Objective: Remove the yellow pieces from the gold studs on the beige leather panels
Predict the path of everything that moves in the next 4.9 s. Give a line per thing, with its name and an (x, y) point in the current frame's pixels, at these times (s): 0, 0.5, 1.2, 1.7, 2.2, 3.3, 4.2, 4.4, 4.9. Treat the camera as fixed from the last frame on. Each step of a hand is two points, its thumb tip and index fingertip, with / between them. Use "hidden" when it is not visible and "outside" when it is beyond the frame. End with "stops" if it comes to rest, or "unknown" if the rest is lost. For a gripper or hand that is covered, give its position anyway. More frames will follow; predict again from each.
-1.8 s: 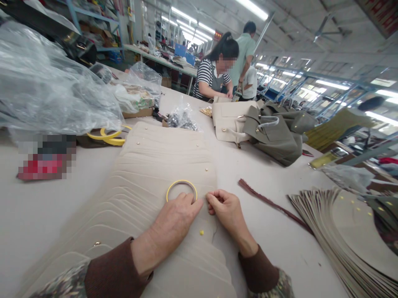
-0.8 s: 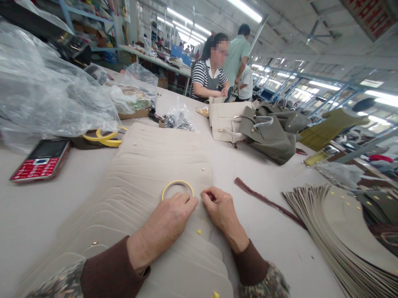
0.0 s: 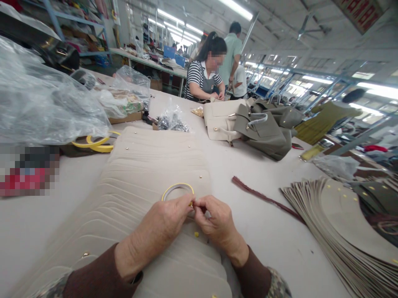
yellow tape roll: (178, 196) (179, 197) (174, 192) (178, 193) (182, 194) (173, 190) (173, 192) (171, 191) (172, 189)
right hand: (201, 207)/(193, 209) (207, 197)/(207, 201) (206, 199)/(206, 196) (201, 197)/(200, 199) (209, 203)/(204, 200) (203, 190)/(204, 195) (203, 191)/(200, 194) (200, 194)/(198, 197) (204, 192)/(200, 190)

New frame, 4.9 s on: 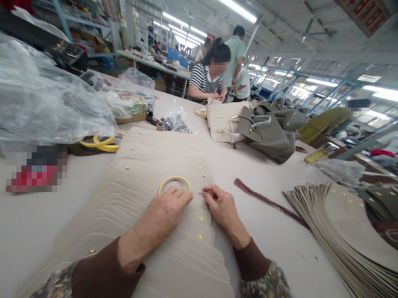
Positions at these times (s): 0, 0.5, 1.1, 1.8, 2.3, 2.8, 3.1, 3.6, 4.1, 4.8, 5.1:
yellow tape roll: (175, 190) (180, 194) (182, 196) (177, 196) (179, 198) (173, 197) (174, 199) (177, 202) (174, 201) (180, 193) (182, 195)
left hand: (188, 201)/(189, 204) (191, 204)/(197, 195) (192, 205)/(194, 212) (190, 209)/(191, 212) (185, 216)/(190, 218) (183, 213)/(189, 212) (184, 214)/(188, 219) (185, 219)/(189, 221) (190, 214)/(189, 219) (188, 207)/(196, 205) (190, 208)/(201, 193)
right hand: (206, 193)/(203, 192) (200, 203)/(194, 206) (204, 196)/(204, 199) (206, 197)/(206, 199) (204, 216)/(204, 209) (203, 227)/(203, 219) (204, 215)/(205, 216) (202, 222)/(197, 227) (203, 224)/(200, 228) (204, 231)/(202, 238) (207, 209)/(202, 204)

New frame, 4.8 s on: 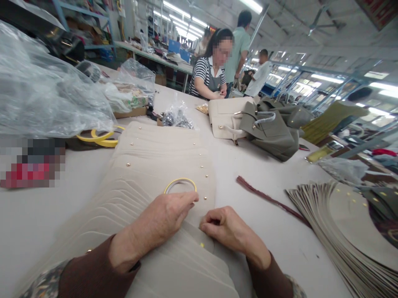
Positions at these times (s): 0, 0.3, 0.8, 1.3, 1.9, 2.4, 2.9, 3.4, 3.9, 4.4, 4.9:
yellow tape roll: (181, 190) (183, 193) (182, 195) (174, 190) (173, 191) (176, 189) (183, 194) (182, 194) (176, 186) (176, 187) (181, 186)
left hand: (190, 205)/(198, 203) (192, 206)/(203, 191) (192, 206)/(194, 213) (186, 203)/(187, 207) (182, 204)/(187, 207) (187, 200)/(191, 203) (195, 204)/(202, 194) (192, 204)/(194, 210) (185, 199)/(188, 202) (185, 199)/(188, 202) (187, 201)/(192, 204)
right hand: (206, 229)/(203, 236) (209, 207)/(203, 202) (206, 209)/(200, 212) (208, 198)/(209, 203) (209, 196)/(211, 195) (207, 201)/(204, 207) (205, 206)/(200, 201) (205, 206)/(201, 208) (209, 202)/(208, 207) (212, 201)/(211, 205) (205, 211)/(206, 220)

